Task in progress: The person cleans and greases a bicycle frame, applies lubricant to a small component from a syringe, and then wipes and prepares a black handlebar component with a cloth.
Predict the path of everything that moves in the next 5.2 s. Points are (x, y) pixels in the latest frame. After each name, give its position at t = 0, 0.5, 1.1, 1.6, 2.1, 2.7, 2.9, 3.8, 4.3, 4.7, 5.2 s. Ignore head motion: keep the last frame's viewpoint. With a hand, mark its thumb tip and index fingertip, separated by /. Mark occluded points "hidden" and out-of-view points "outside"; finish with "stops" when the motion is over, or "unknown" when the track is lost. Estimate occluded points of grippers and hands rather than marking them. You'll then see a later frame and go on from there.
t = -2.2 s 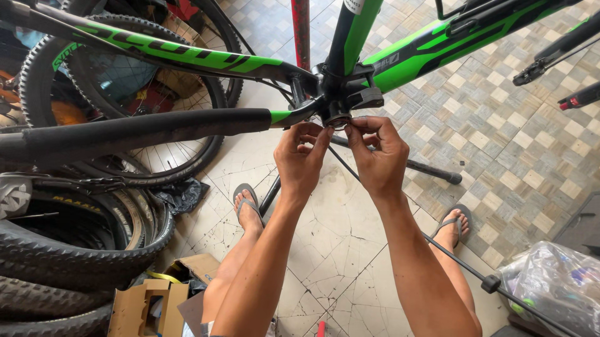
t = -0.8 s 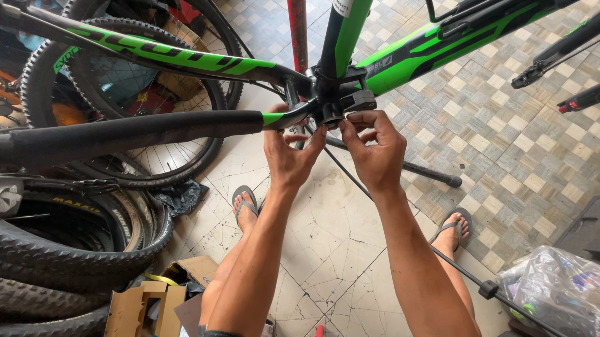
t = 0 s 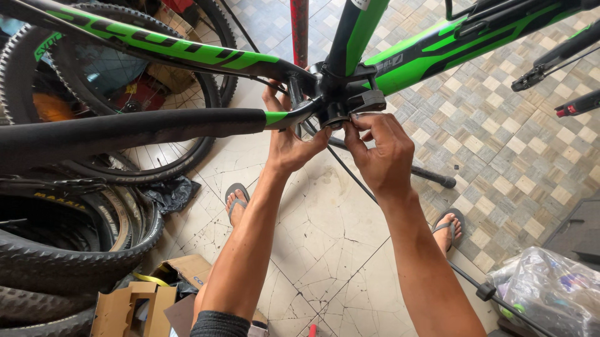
left hand: (329, 127)/(275, 73) (331, 125)/(285, 83) (331, 127)/(293, 86) (333, 124)/(293, 85) (331, 128)/(299, 84) (337, 127)/(297, 87) (336, 126)/(297, 88) (317, 132)/(303, 90) (317, 127)/(306, 89) (313, 123)/(304, 85) (315, 121)/(301, 84)
right hand: (345, 124)/(355, 122) (345, 124)/(353, 124) (341, 124)/(353, 119) (343, 122)/(352, 120) (350, 122)/(355, 121) (351, 125)/(357, 125) (350, 127)/(350, 126) (346, 130)/(346, 132) (335, 129)/(332, 133) (336, 129)/(329, 139) (327, 125)/(349, 118)

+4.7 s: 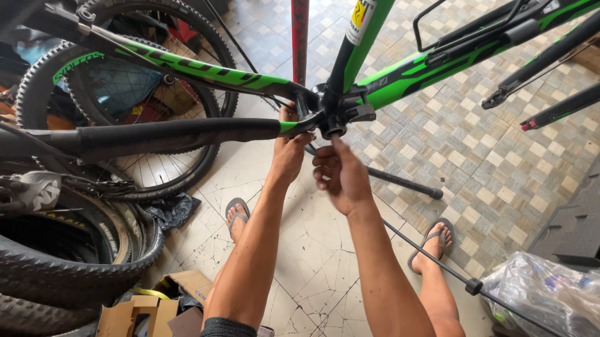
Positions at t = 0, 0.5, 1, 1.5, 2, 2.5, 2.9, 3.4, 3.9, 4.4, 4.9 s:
blue grease syringe: hidden hidden hidden hidden hidden hidden hidden hidden hidden outside (369, 195)
left hand: (311, 134)/(303, 101) (314, 132)/(301, 100) (312, 129)/(300, 99) (311, 129)/(298, 100) (311, 129)/(297, 101) (300, 144)/(292, 120) (517, 269)/(527, 261) unknown
right hand: (333, 138)/(326, 148) (325, 134)/(344, 127) (342, 131)/(343, 132) (327, 139)/(322, 143) (326, 167)/(331, 133) (372, 146)/(353, 117) (569, 309)/(558, 267) unknown

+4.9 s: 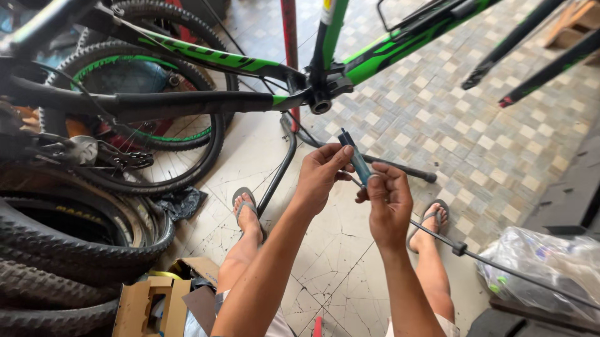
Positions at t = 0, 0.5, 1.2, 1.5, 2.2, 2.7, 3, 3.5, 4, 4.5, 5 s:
blue grease syringe: (359, 163) (336, 136) (333, 136) (330, 140) (328, 141) (330, 142) (336, 142) (344, 136) (330, 137) (329, 144) (344, 136)
left hand: (350, 148)/(355, 152) (330, 128)/(334, 132) (328, 128)/(332, 130) (324, 130)/(327, 132) (323, 133)/(326, 135) (324, 134)/(327, 137) (330, 133)/(333, 137) (338, 126)/(341, 131) (324, 128)/(328, 131) (322, 134)/(326, 137) (336, 126)/(340, 129)
right hand: (372, 180)/(376, 167) (349, 147)/(355, 154) (348, 145)/(354, 154) (347, 147)/(352, 154) (346, 149)/(351, 156) (347, 148)/(352, 156) (353, 148)/(357, 155) (361, 144)/(366, 151) (348, 145)/(353, 153) (344, 149)/(350, 155) (359, 143)/(364, 150)

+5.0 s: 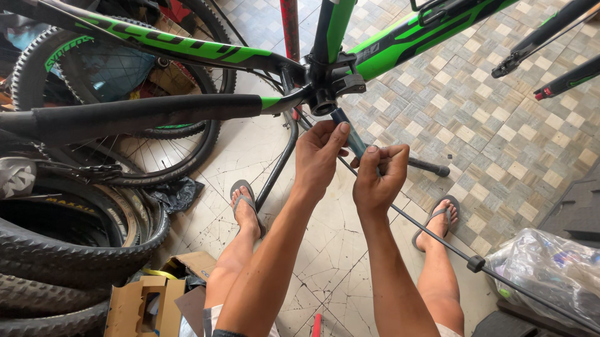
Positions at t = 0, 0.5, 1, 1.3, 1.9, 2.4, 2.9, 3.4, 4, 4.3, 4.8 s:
blue grease syringe: (353, 139) (348, 142) (341, 146) (415, 181) hidden hidden hidden hidden hidden hidden hidden
left hand: (345, 125)/(348, 127) (342, 129)/(345, 132) (335, 131)/(335, 135) (416, 170)/(412, 164) unknown
right hand: (371, 146)/(377, 155) (366, 150)/(370, 158) (361, 150)/(363, 159) (430, 200)/(427, 196) unknown

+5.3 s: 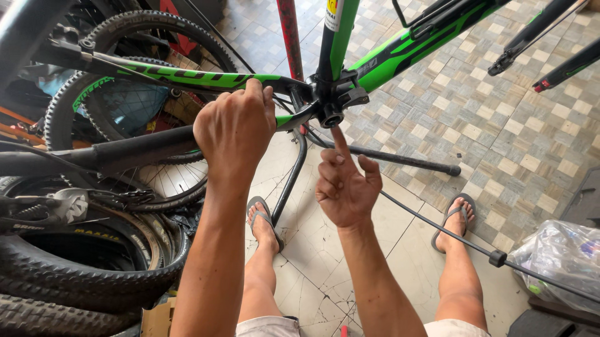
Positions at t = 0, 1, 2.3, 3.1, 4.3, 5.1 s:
left hand: (268, 87)/(254, 103) (267, 86)/(254, 105) (272, 90)/(258, 109) (577, 233)/(582, 206) unknown
right hand: (364, 157)/(334, 124) (341, 170)/(333, 126) (321, 168)/(329, 121) outside unknown

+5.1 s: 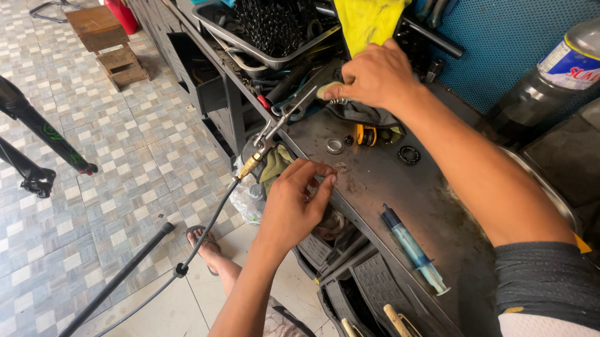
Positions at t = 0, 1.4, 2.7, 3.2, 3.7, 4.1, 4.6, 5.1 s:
small caged ball bearing: (337, 100) (239, 158) outside outside outside outside outside outside
left hand: (333, 179)/(332, 174) (159, 254)/(138, 218) outside outside outside outside outside outside
right hand: (328, 97)/(353, 85) (227, 184)/(220, 180) outside outside outside outside outside outside

